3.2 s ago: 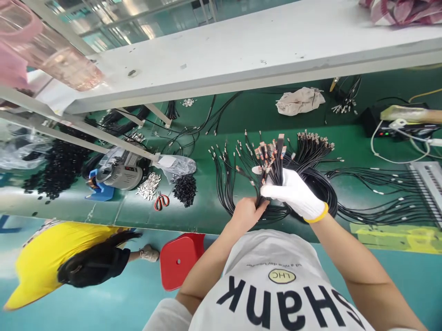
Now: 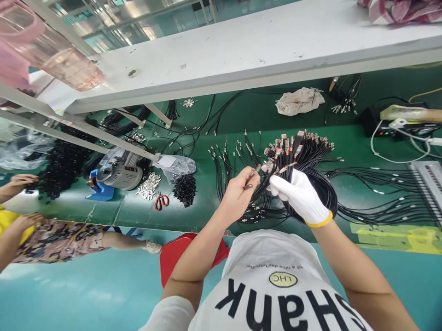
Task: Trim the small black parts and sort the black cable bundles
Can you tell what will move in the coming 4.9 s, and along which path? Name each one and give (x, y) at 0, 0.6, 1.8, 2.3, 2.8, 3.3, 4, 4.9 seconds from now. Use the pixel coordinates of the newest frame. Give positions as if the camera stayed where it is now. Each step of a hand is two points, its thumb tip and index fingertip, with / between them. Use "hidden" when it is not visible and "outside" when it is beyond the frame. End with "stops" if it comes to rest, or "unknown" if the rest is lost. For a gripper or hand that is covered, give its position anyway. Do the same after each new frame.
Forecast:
right hand: (270, 177)/(276, 188) (270, 178)/(266, 176) (271, 185)/(266, 172) (272, 178)/(269, 175) (263, 185)/(271, 187) (267, 180)/(266, 180) (268, 181)/(265, 176) (278, 187)/(278, 193)

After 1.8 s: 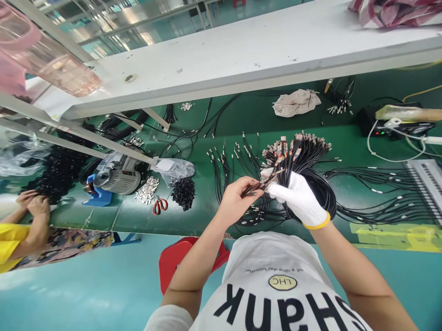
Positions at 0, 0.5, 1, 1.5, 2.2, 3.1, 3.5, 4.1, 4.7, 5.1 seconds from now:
thick bundle of black cables with metal plugs: (282, 177) (284, 176) (276, 176) (278, 176) (277, 176) (284, 176) (283, 170) (271, 173) (264, 181) (253, 223)
left hand: (263, 192)/(260, 189) (257, 185)/(260, 187) (269, 184)/(265, 179) (242, 177)/(241, 176) (259, 194)/(256, 188) (265, 194)/(263, 189) (263, 191)/(266, 188) (254, 178)/(254, 175) (250, 181)/(244, 182) (208, 166)/(210, 168)
right hand: (267, 187)/(264, 175) (269, 180)/(266, 177) (260, 188)/(268, 190) (264, 183)/(263, 182) (264, 183)/(262, 178) (275, 190)/(276, 195) (275, 171)/(274, 186) (257, 179)/(263, 189) (257, 190)/(258, 192) (276, 184)/(270, 175)

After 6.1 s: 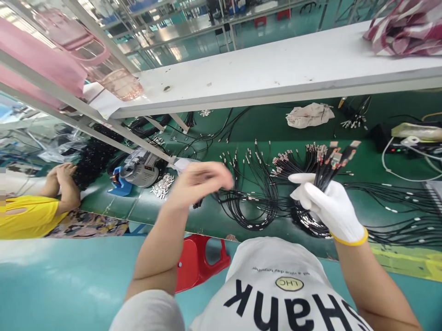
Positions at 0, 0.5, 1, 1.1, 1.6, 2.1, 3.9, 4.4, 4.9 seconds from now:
thick bundle of black cables with metal plugs: (269, 204) (252, 200) (256, 183) (259, 182) (270, 181) (254, 179) (270, 194) (305, 186) (326, 178)
left hand: (228, 171)/(216, 185) (188, 142)/(199, 163) (214, 125)/(235, 162) (223, 122)/(242, 160) (273, 173)/(268, 179) (249, 138)/(250, 164) (332, 170)/(326, 163) (289, 210)/(286, 181) (312, 178)/(310, 177)
right hand: (301, 187)/(291, 181) (291, 184)/(282, 179) (255, 196)/(260, 196) (253, 196)/(265, 200) (264, 185)/(266, 190) (252, 193)/(249, 188) (235, 213)/(244, 211) (285, 199)/(284, 195) (344, 188)/(340, 176)

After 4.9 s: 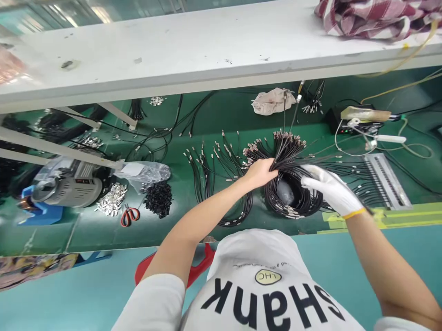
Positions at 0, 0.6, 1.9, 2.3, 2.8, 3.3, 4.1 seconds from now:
left hand: (278, 170)/(276, 169) (284, 170)/(279, 157) (228, 218)/(231, 217) (229, 218)/(229, 219) (229, 216)/(229, 219) (227, 211)/(225, 215) (234, 217)/(228, 216)
right hand: (306, 179)/(302, 165) (300, 183)/(305, 171) (234, 210)/(229, 206) (235, 212)/(234, 210) (234, 213)/(232, 208) (235, 211)/(235, 206) (236, 213)/(234, 205)

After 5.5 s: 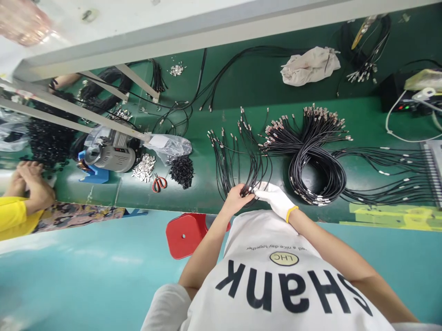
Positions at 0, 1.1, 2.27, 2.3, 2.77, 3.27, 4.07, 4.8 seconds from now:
thin bundle of black cables with white labels: (250, 189) (234, 192) (239, 217) (238, 217) (240, 218) (240, 221) (243, 218) (244, 219)
left hand: (254, 195)/(250, 195) (229, 196)/(237, 200) (200, 157)/(210, 144) (189, 150)/(203, 139) (177, 130)/(194, 133) (196, 138)/(205, 134) (201, 128)/(210, 138) (219, 145)/(228, 138)
right hand: (257, 193)/(255, 186) (256, 173)/(251, 193) (254, 186)/(243, 178) (254, 187)/(244, 179) (258, 193)/(248, 184) (261, 193)/(251, 184) (259, 186)/(252, 183) (264, 193)/(255, 188)

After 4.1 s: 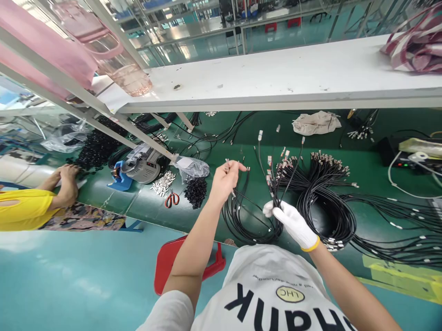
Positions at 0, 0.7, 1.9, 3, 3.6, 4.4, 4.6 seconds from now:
thin bundle of black cables with white labels: (260, 235) (261, 235) (270, 235) (262, 231) (265, 231) stops
left hand: (242, 162)/(245, 169) (257, 175)/(260, 171) unknown
right hand: (274, 211)/(267, 208) (277, 219)/(268, 214) (299, 197)/(291, 190) (278, 220)/(271, 217) (286, 201)/(284, 192) (331, 197)/(315, 193) (300, 203)/(290, 200)

